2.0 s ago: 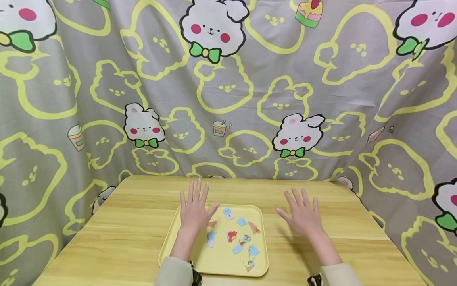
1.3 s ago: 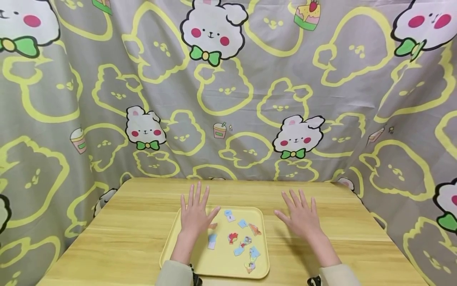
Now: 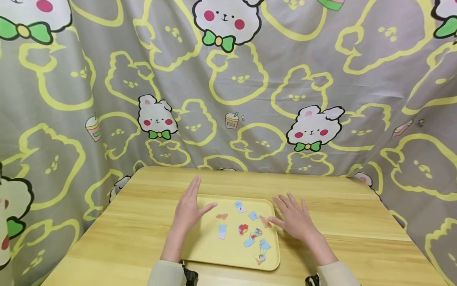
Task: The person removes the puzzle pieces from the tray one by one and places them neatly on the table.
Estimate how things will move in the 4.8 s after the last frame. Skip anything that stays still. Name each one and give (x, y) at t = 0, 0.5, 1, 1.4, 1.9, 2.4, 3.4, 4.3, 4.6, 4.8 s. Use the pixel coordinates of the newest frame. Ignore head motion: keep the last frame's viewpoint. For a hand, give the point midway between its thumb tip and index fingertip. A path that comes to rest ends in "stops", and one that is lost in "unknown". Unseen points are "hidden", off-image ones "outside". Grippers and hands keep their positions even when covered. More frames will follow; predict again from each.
orange puzzle piece: (265, 222) (265, 222) (265, 222) (265, 222) (264, 219) (263, 218) (261, 214) (267, 209) (271, 209) (274, 210)
left hand: (207, 192) (194, 196) (187, 204) (185, 210) (184, 214) stops
right hand: (272, 209) (266, 215) (265, 220) (264, 222) (265, 224) (265, 223) (261, 218) (266, 214) (271, 214) (274, 214)

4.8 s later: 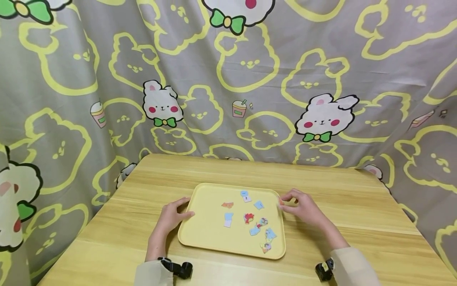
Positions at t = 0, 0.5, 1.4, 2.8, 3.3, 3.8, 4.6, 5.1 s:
orange puzzle piece: (281, 202) (289, 204) (292, 207) (293, 211) stops
right hand: (281, 206) (289, 206) (294, 211) (294, 216) (292, 212) (279, 218) (268, 241) (267, 244)

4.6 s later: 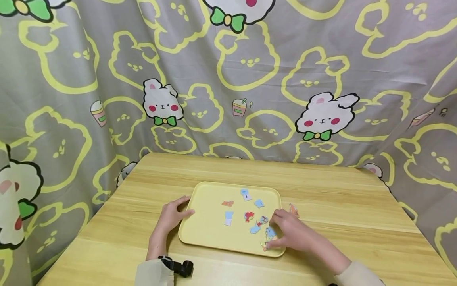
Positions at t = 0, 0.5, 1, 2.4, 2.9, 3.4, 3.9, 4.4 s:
blue and yellow puzzle piece: (268, 238) (269, 238) (269, 237) (272, 212) (277, 210) (286, 210) (295, 209) (303, 210)
right hand: (268, 239) (267, 242) (268, 240) (272, 214) (276, 215) (285, 212) (295, 212) (303, 211)

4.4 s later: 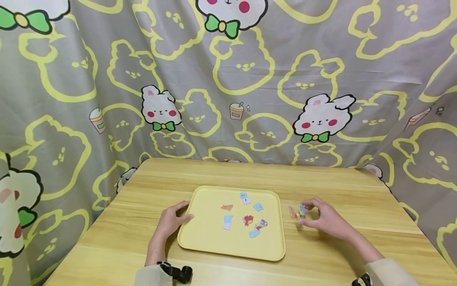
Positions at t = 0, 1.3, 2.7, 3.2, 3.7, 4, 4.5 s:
blue and yellow puzzle piece: (301, 212) (310, 216) stops
right hand: (302, 214) (310, 219) (301, 206) (281, 205) (265, 207) (261, 207) (258, 210)

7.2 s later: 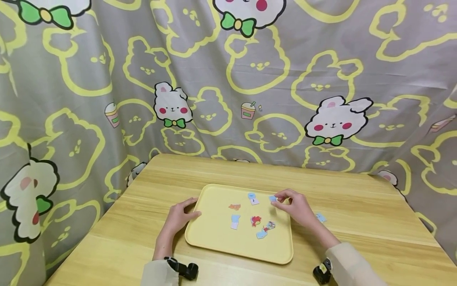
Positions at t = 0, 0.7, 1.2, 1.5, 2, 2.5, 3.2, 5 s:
small light blue puzzle piece: (273, 199) (287, 200) (300, 202) (308, 205) (322, 210) (336, 215) (337, 218) (337, 223)
right hand: (274, 202) (287, 203) (301, 205) (310, 207) (323, 212) (338, 218) (340, 223) (340, 219)

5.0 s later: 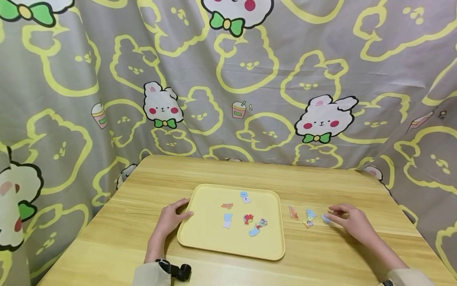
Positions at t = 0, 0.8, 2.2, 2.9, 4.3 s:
right hand: (329, 214) (303, 212) (259, 231) (258, 231) (262, 226)

